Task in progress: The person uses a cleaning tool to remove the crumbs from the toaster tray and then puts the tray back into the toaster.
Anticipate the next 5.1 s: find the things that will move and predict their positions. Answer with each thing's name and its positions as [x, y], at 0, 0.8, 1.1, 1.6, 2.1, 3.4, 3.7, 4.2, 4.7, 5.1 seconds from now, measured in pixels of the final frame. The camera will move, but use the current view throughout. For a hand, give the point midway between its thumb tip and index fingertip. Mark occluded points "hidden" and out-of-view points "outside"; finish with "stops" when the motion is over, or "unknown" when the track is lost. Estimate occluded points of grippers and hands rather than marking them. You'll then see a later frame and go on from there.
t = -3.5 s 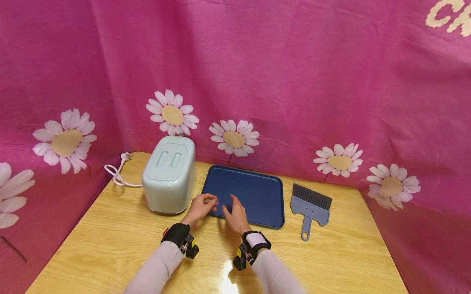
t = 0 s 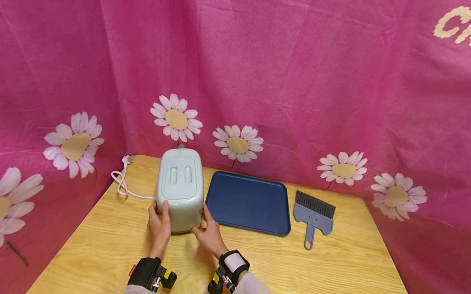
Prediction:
right hand: [203, 211] [193, 225] [186, 227] [181, 229] [181, 229] [182, 232] stops

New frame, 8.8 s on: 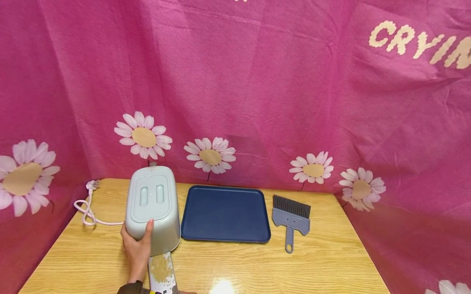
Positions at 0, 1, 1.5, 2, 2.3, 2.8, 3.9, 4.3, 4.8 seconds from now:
metal crumb tray with gray handle: hidden hidden hidden [219, 239] [220, 230] [221, 223] [209, 227] [207, 230] [206, 231]

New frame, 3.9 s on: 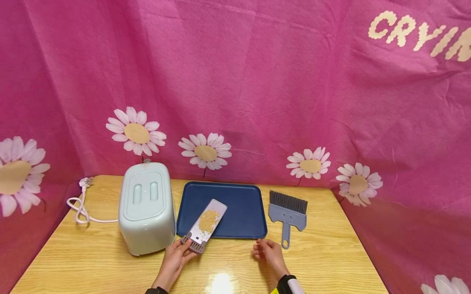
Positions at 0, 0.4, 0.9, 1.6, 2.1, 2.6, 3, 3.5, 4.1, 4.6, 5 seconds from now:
metal crumb tray with gray handle: [205, 225] [203, 227] [202, 228] [201, 229] [202, 228] [202, 226] [203, 228] [195, 241] [195, 240] [198, 233] [200, 228]
blue-gray hand brush: [287, 215] [287, 215] [288, 216] [298, 206] [287, 199] [279, 197] [249, 206] [223, 213] [222, 216] [226, 210] [230, 206]
right hand: [259, 238] [290, 231] [294, 228] [304, 218] [310, 201] [303, 187] [270, 184] [238, 187] [235, 191] [240, 186] [244, 183]

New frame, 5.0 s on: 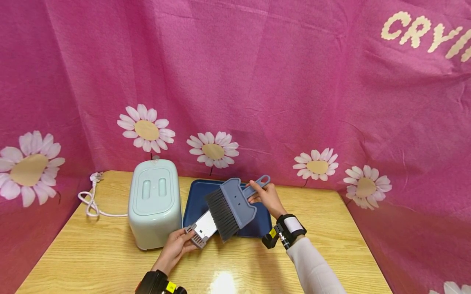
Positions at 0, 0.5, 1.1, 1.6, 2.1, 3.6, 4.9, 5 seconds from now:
blue-gray hand brush: [236, 204] [241, 202] [247, 201] [249, 202] [251, 203] [258, 206] [230, 213] [232, 211]
right hand: [251, 182] [256, 181] [263, 182] [265, 183] [268, 184] [274, 189] [246, 191] [247, 190]

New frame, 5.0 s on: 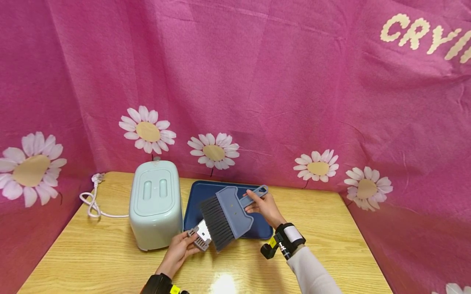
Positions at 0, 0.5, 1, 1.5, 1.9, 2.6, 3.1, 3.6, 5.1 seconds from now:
metal crumb tray with gray handle: [203, 232] [206, 226] [208, 224] [207, 222] [207, 222] [207, 222] [207, 222] [208, 222] [207, 228]
blue-gray hand brush: [233, 212] [240, 208] [244, 206] [248, 205] [250, 205] [253, 206] [256, 207] [260, 204] [239, 208]
right hand: [248, 191] [256, 189] [261, 188] [264, 189] [267, 189] [271, 190] [273, 192] [276, 189] [254, 187]

